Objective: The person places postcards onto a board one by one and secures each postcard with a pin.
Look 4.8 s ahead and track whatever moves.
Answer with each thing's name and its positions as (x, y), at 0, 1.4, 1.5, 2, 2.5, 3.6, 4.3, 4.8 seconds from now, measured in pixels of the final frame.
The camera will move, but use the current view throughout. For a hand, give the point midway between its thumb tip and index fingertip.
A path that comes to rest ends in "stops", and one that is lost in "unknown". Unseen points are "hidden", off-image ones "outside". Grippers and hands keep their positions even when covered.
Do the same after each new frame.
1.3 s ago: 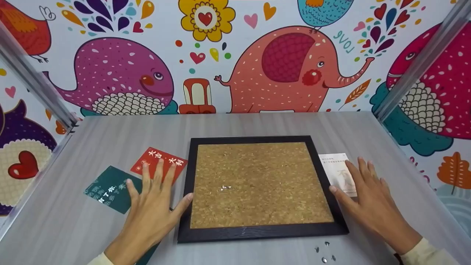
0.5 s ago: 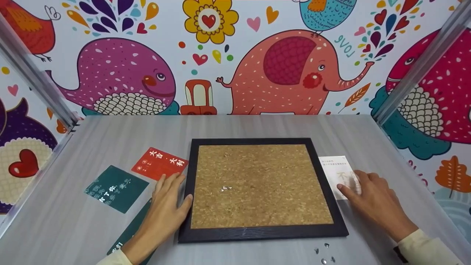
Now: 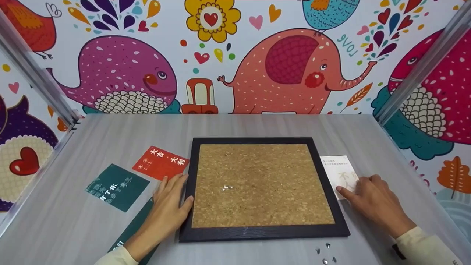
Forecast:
white postcard: (341, 177) (354, 170) (354, 163) (337, 159) (322, 160) (297, 161) (285, 163) (278, 163)
right hand: (348, 195) (374, 181) (375, 178) (350, 177) (336, 178) (311, 178) (299, 177) (293, 176)

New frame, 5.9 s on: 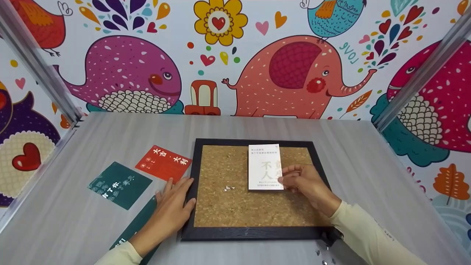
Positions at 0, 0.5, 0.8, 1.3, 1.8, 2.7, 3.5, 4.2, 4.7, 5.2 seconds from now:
white postcard: (265, 167) (260, 168) (257, 166) (252, 165) (247, 165) (239, 165) (230, 167) (225, 166) stops
right hand: (280, 179) (274, 179) (272, 179) (266, 177) (262, 177) (253, 177) (245, 178) (239, 178) (236, 178) (235, 181)

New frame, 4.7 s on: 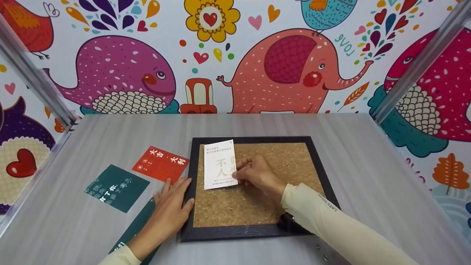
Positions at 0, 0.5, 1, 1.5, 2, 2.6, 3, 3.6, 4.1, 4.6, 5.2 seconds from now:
left hand: (192, 193) (192, 192) (192, 193) (192, 193) (191, 193) (190, 191) (197, 185) (203, 183) (205, 182) (207, 178) (209, 179)
right hand: (234, 177) (233, 179) (232, 180) (232, 181) (233, 182) (233, 181) (233, 181) (234, 183) (250, 191) (271, 205) (307, 225)

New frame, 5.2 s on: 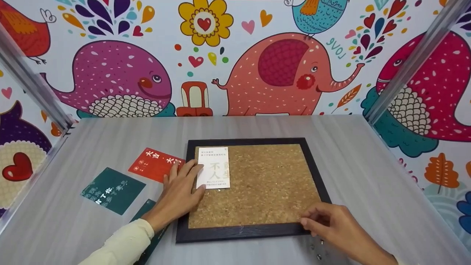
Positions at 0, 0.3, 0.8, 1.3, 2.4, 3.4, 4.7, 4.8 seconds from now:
silver thumbtack: (312, 247) (312, 247) (312, 247) hidden hidden (302, 234) (280, 215) (279, 214)
right hand: (300, 225) (313, 238) (316, 251) (313, 256) (313, 257) (300, 239) (277, 219) (277, 218)

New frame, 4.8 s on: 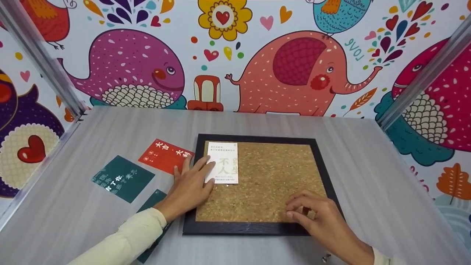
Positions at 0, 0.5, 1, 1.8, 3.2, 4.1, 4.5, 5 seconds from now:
silver thumbtack: (287, 213) (283, 209) (279, 205) (275, 197) (269, 188) (265, 183) (265, 179) (262, 175)
right hand: (285, 217) (281, 213) (278, 209) (274, 201) (269, 191) (265, 186) (265, 183) (262, 178)

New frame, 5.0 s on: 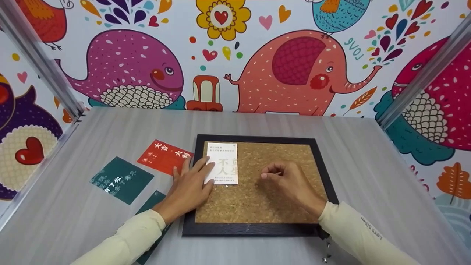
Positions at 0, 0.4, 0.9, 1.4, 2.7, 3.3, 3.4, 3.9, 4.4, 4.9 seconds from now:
silver thumbtack: (261, 175) (260, 171) (259, 169) (257, 166) (252, 158) (246, 158) (247, 158) (245, 156) (243, 155) (240, 154)
right hand: (262, 178) (260, 174) (260, 172) (258, 170) (253, 163) (248, 161) (248, 162) (247, 160) (244, 160) (242, 158)

